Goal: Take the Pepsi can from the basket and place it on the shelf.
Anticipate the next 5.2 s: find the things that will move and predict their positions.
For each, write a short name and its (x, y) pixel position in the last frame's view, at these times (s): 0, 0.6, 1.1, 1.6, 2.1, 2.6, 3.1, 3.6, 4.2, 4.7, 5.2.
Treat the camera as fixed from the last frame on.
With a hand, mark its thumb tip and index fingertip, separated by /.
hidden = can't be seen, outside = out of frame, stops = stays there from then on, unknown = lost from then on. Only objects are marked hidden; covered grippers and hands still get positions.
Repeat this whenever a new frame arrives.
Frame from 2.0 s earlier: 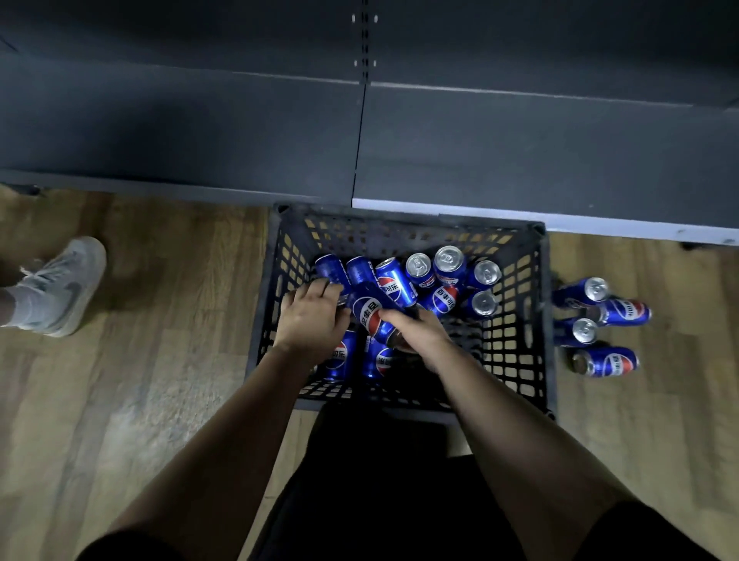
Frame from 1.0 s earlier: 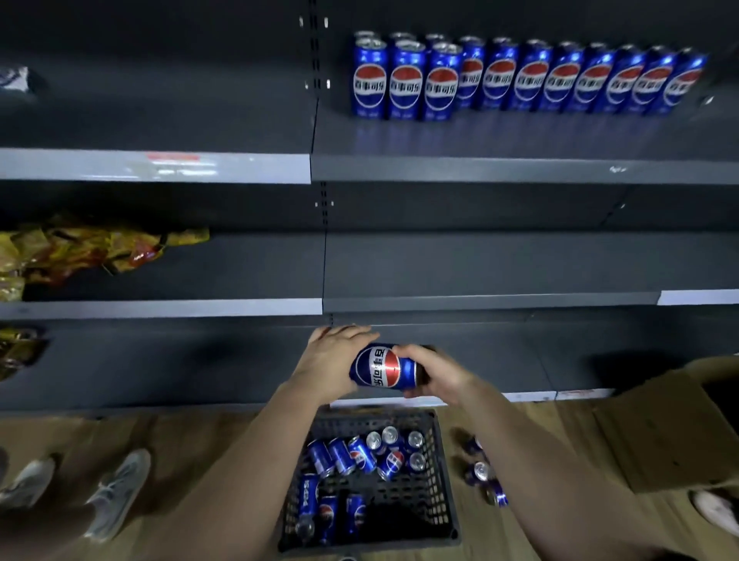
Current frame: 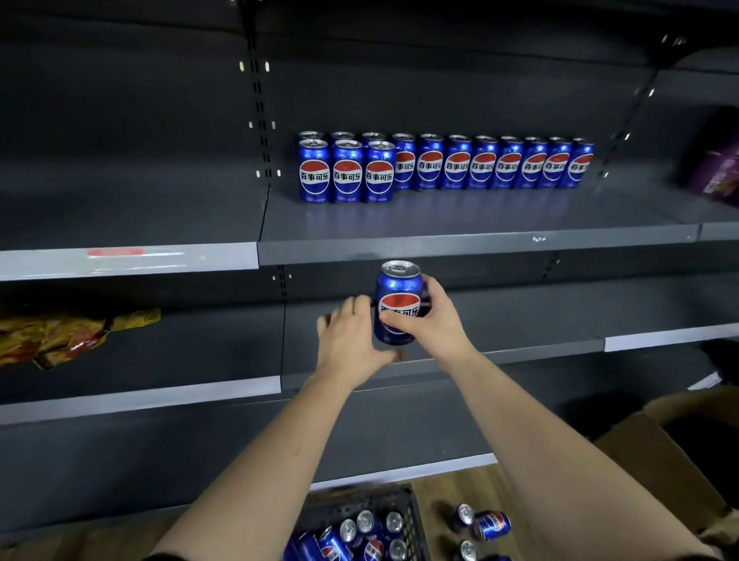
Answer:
blue Pepsi can: (398, 302) (454, 195) (449, 195) (431, 184) (424, 180) (412, 172) stops
left hand: (405, 349)/(372, 307) (405, 240)/(397, 223) (411, 218)/(397, 215) (412, 218)/(396, 214) (409, 216)/(391, 214) (411, 215)/(391, 213) (416, 221)/(394, 213) (387, 260)/(371, 237) (289, 434)/(275, 398) (279, 528)/(264, 493) outside/(284, 534)
right hand: (382, 319)/(404, 284) (443, 203)/(462, 181) (436, 213)/(454, 186) (421, 203)/(437, 181) (419, 208)/(432, 185) (408, 199)/(421, 179) (419, 198)/(430, 186) (417, 218)/(417, 216) (353, 410)/(360, 402) (342, 503)/(351, 493) outside

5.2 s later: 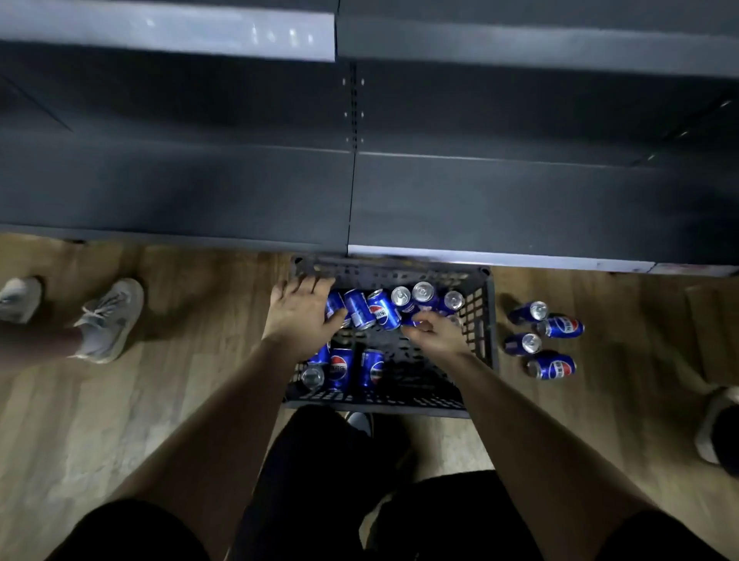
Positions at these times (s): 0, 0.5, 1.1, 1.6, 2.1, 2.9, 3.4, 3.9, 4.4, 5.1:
blue Pepsi can: (372, 369) (372, 369) (372, 369) (368, 370) (372, 373) (400, 347) hidden hidden hidden hidden
left hand: (344, 306)/(331, 274) (340, 324)/(332, 304) (348, 338)/(340, 319) (348, 345)/(342, 328) (350, 346)/(343, 328) (355, 319)/(343, 291) (431, 116)/outside unknown
right hand: (400, 330)/(407, 326) (378, 349)/(384, 346) (371, 353)/(375, 346) (369, 362)/(383, 356) (371, 367)/(383, 359) (401, 331)/(404, 337) (540, 45)/(501, 131) unknown

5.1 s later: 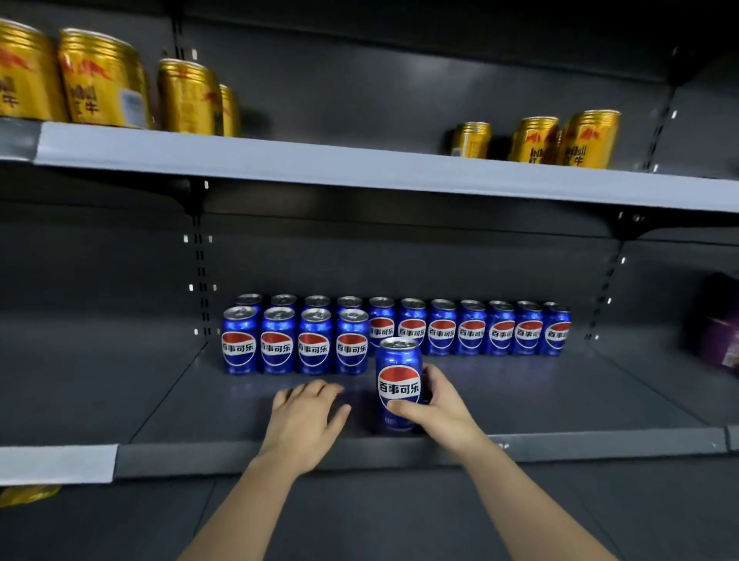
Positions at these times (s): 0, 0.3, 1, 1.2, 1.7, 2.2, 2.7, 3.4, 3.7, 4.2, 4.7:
blue Pepsi can: (398, 384) (405, 372) (389, 349) (386, 345) (386, 341) (387, 340) (387, 339) (381, 346) (381, 346) hidden hidden
left hand: (348, 401)/(344, 383) (355, 387)/(349, 377) (344, 384)/(339, 377) (344, 385)/(337, 377) (342, 387)/(332, 380) (342, 387)/(332, 379) (342, 386)/(332, 379) (275, 490)/(273, 460) outside outside unknown
right hand: (389, 410)/(402, 375) (395, 401)/(406, 366) (372, 376)/(398, 349) (371, 368)/(397, 346) (378, 371)/(403, 344) (379, 369)/(403, 340) (379, 367)/(403, 342) (351, 447)/(355, 424) outside outside outside

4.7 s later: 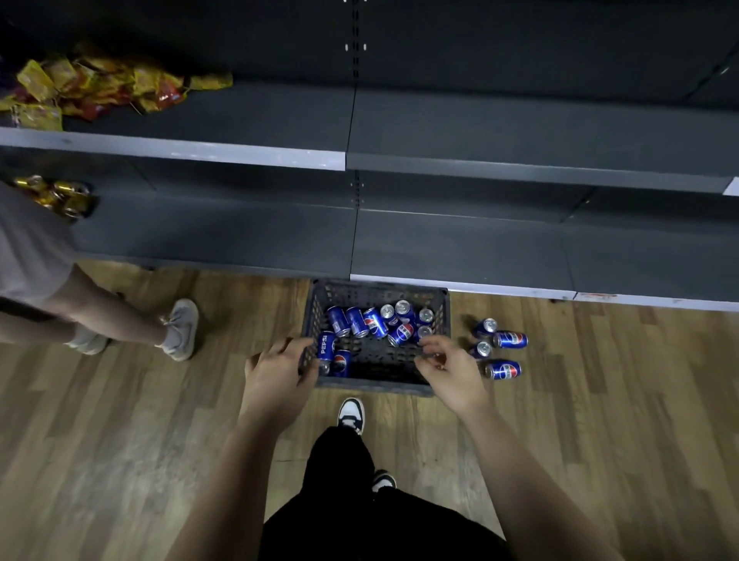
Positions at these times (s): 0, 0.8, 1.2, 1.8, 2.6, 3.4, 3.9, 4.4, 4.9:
blue Pepsi can: (342, 364) (342, 364) (342, 364) (342, 364) (344, 361) (349, 337) (359, 277) (426, 138) outside
left hand: (314, 357)/(311, 338) (312, 339)/(311, 327) (326, 343)/(325, 333) (337, 342)/(335, 331) (337, 341)/(336, 330) (339, 339)/(337, 330) (338, 287)/(340, 271) (387, 134)/(393, 110) outside
right hand: (418, 361)/(419, 344) (358, 348)/(366, 339) (352, 349)/(355, 343) (347, 353)/(346, 346) (340, 360)/(347, 349) (347, 335)/(353, 325) (361, 281)/(364, 269) (430, 148)/(442, 127) outside

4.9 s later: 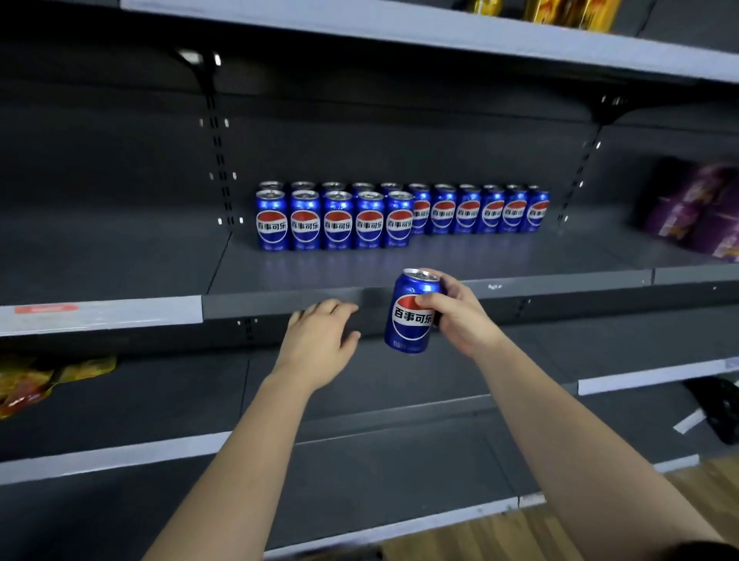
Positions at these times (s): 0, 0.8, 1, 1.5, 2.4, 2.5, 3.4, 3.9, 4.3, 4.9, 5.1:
blue Pepsi can: (412, 311) (467, 243) (465, 245) (447, 236) (431, 221) stops
left hand: (357, 329)/(357, 301) (422, 264)/(415, 249) (423, 257)/(417, 247) (414, 263)/(404, 252) (412, 263)/(403, 252) (412, 263)/(402, 252) (408, 286)/(399, 271) (297, 444)/(295, 420) outside/(185, 530) outside outside
right hand: (415, 306)/(409, 279) (460, 242)/(460, 220) (449, 266)/(459, 232) (431, 255)/(449, 234) (427, 244)/(438, 226) (427, 243)/(436, 225) (440, 249)/(439, 245) (386, 398)/(384, 391) (317, 529)/(314, 518) outside outside

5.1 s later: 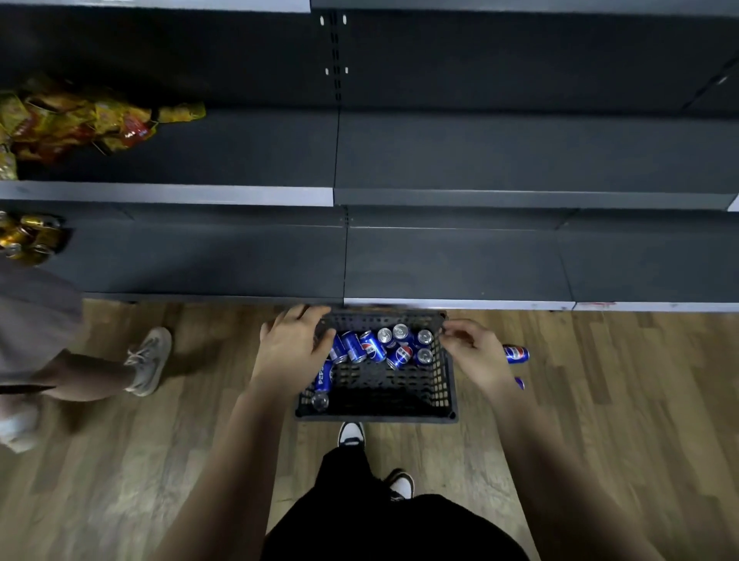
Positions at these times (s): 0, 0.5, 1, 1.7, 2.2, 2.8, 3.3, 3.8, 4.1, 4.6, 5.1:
blue Pepsi can: (401, 334) (401, 334) (401, 334) (402, 336) (405, 341) (419, 312) (445, 242) (498, 129) (580, 30) outside outside
left hand: (329, 325)/(326, 304) (341, 340)/(339, 321) (364, 346)/(362, 333) (364, 358)/(361, 348) (365, 356)/(364, 347) (381, 325)/(379, 305) (447, 257)/(412, 210) (514, 153)/(471, 127) (583, 68)/(537, 37) outside outside
right hand: (440, 338)/(440, 327) (446, 355)/(448, 345) (413, 353)/(419, 343) (395, 345)/(410, 327) (398, 341)/(414, 334) (410, 306)/(427, 300) (449, 232)/(456, 225) (496, 120)/(515, 102) (560, 47)/outside outside outside

